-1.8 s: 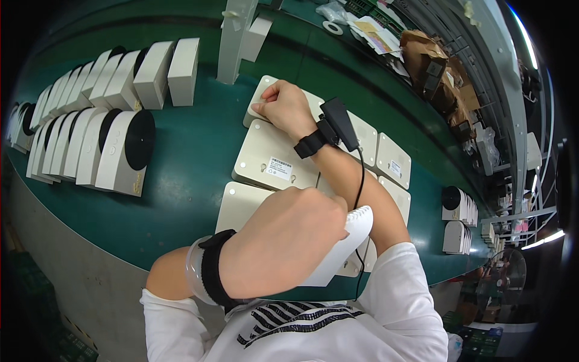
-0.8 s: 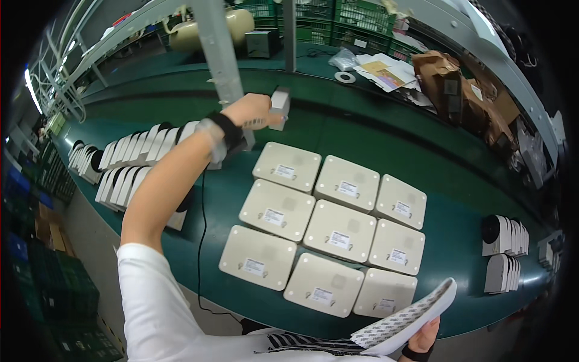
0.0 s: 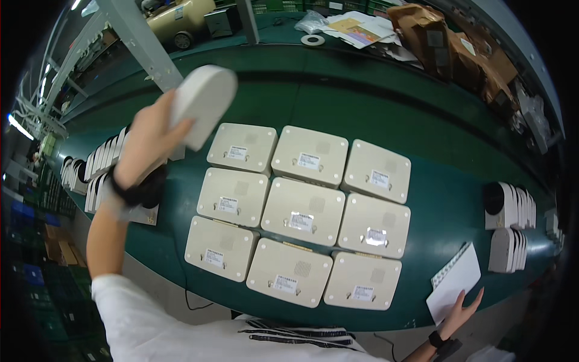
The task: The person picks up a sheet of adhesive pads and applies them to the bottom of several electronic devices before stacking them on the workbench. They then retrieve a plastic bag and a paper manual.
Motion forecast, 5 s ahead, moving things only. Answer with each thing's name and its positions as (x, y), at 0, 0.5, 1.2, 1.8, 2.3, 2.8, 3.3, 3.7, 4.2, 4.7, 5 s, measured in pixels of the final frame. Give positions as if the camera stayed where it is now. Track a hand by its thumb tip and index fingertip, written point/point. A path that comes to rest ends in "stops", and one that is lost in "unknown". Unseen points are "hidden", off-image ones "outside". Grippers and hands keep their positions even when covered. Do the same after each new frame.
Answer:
white round-topped speaker: (204, 104) (159, 190) stops
cream rectangular speaker: (310, 156) (310, 156) (317, 160) (345, 156) (369, 155) (356, 144) (403, 122) stops
cream rectangular speaker: (377, 170) (377, 170) (391, 173) (429, 174) (407, 156) (395, 141) (424, 130) stops
cream rectangular speaker: (303, 211) (303, 211) (303, 211) (303, 211) (303, 211) (303, 211) (303, 211) (307, 211) (328, 176) (329, 169) (332, 162)
cream rectangular speaker: (375, 225) (375, 225) (375, 225) (375, 225) (375, 225) (375, 225) (375, 225) (377, 229) (405, 204) (396, 194) (364, 167)
left hand: (187, 122)/(177, 97) (155, 202)/(142, 186) (297, 160)/(318, 114) (314, 161)/(352, 124) (332, 147)/(364, 132) (353, 170)/(354, 121) (321, 142)/(331, 102) (313, 239)/(345, 185) (328, 200)/(355, 160) (312, 196)/(301, 151) (343, 190)/(323, 169)
right hand: (468, 290)/(484, 286) (406, 184)/(417, 161) (390, 189)/(413, 143) (429, 183)/(457, 165) (395, 176)/(417, 143) (382, 161)/(395, 140) (401, 176)/(406, 152) (389, 252)/(405, 191) (398, 230)/(430, 191) (390, 214)/(422, 179) (359, 202)/(383, 160)

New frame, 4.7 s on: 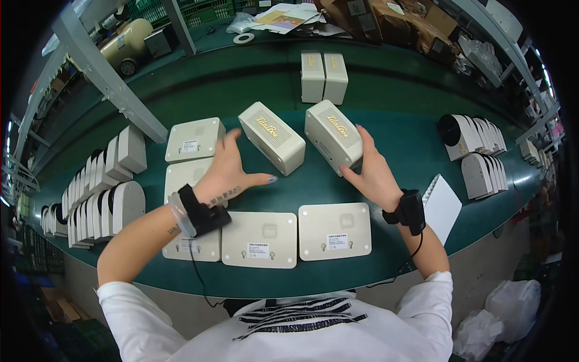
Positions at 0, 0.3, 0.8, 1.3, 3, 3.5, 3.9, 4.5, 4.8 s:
cream rectangular speaker: (194, 140) (194, 140) (194, 140) (194, 140) (194, 140) (198, 141) (188, 142) (268, 129) (268, 129)
cream rectangular speaker: (184, 177) (184, 177) (184, 177) (184, 177) (184, 177) (198, 185) (204, 190) (214, 189) (206, 188)
cream rectangular speaker: (271, 138) (271, 129) (274, 69) stops
cream rectangular speaker: (334, 137) (297, 122) (296, 75) stops
cream rectangular speaker: (260, 240) (260, 240) (260, 240) (271, 241) (253, 85) (267, 71) stops
cream rectangular speaker: (335, 231) (335, 231) (335, 231) (334, 225) (277, 75) (290, 72) stops
left hand: (262, 165)/(243, 129) (288, 151)/(269, 142) (269, 158)/(251, 111) (259, 272)/(288, 214) (225, 230)/(232, 201) (194, 202)/(184, 172) (197, 205)/(193, 168) (224, 182)/(195, 162) (200, 155)/(185, 170)
right hand: (342, 163)/(362, 123) (308, 161)/(320, 117) (312, 131)/(319, 100) (350, 254)/(357, 196) (248, 107)/(244, 79) (214, 143)/(226, 122) (206, 150)/(210, 117) (279, 159)/(288, 134) (224, 210)/(234, 170)

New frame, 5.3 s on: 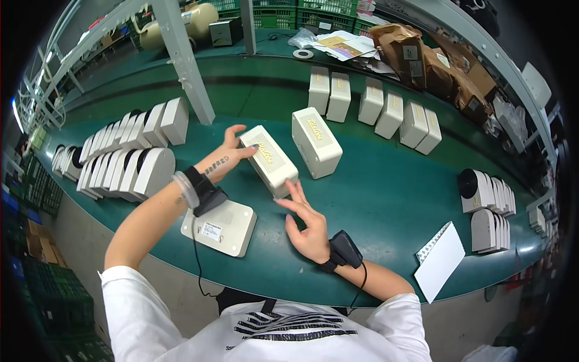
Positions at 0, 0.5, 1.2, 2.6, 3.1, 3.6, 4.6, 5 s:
folded sheet of adhesive pads: (440, 261) (440, 261) (440, 261) (440, 261) (440, 261) (440, 260) (335, 294) (290, 250)
cream rectangular speaker: (316, 142) (316, 142) (316, 142) (311, 139) (320, 99) (344, 102) stops
cream rectangular speaker: (269, 160) (267, 161) (267, 161) (287, 146) (300, 95) (327, 94) stops
cream rectangular speaker: (220, 226) (220, 217) (229, 189) (264, 144) (284, 92) (309, 93) stops
left hand: (256, 143)/(239, 130) (207, 198)/(193, 201) (191, 175)/(199, 175) (282, 183)/(260, 142) (280, 113)/(270, 79) (288, 124)/(277, 90) (303, 297)/(311, 277) (270, 252)/(268, 239)
right hand: (292, 218)/(285, 195) (239, 253)/(244, 210) (262, 236)/(248, 210) (316, 149)/(325, 129) (316, 121)/(330, 97) (446, 230)/(454, 220) (363, 274)/(372, 256) (338, 213)/(340, 178)

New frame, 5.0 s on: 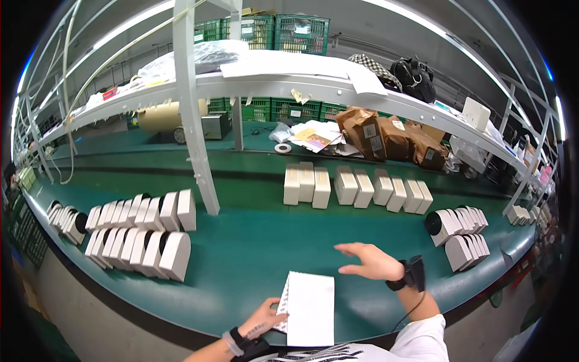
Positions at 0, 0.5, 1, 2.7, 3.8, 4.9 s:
translucent white plastic sheet: (365, 79) (365, 79) (360, 59) hidden hidden (514, 316)
left hand: (290, 313)/(284, 306) (274, 325)/(263, 315) (226, 360)/(219, 361) outside unknown
right hand: (342, 269)/(338, 246) (392, 135)/(391, 113) (368, 67)/(372, 50) unknown

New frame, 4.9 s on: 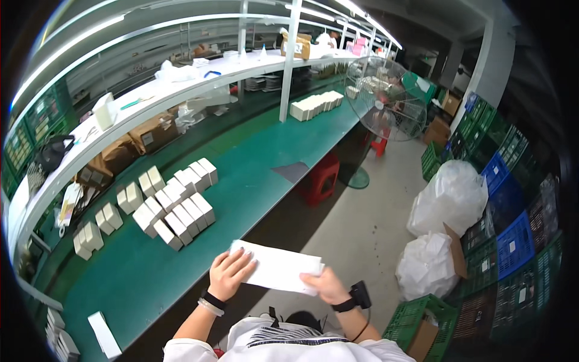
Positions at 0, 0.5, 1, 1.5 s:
translucent white plastic sheet: (276, 268) (261, 144) (269, 40) hidden
left hand: (244, 272)/(255, 265) (219, 169)/(224, 162) (231, 193)/(227, 189) (230, 159)/(228, 157)
right hand: (301, 279)/(298, 270) (294, 131)/(287, 133) (281, 48)/(279, 47) (291, 52)/(288, 43)

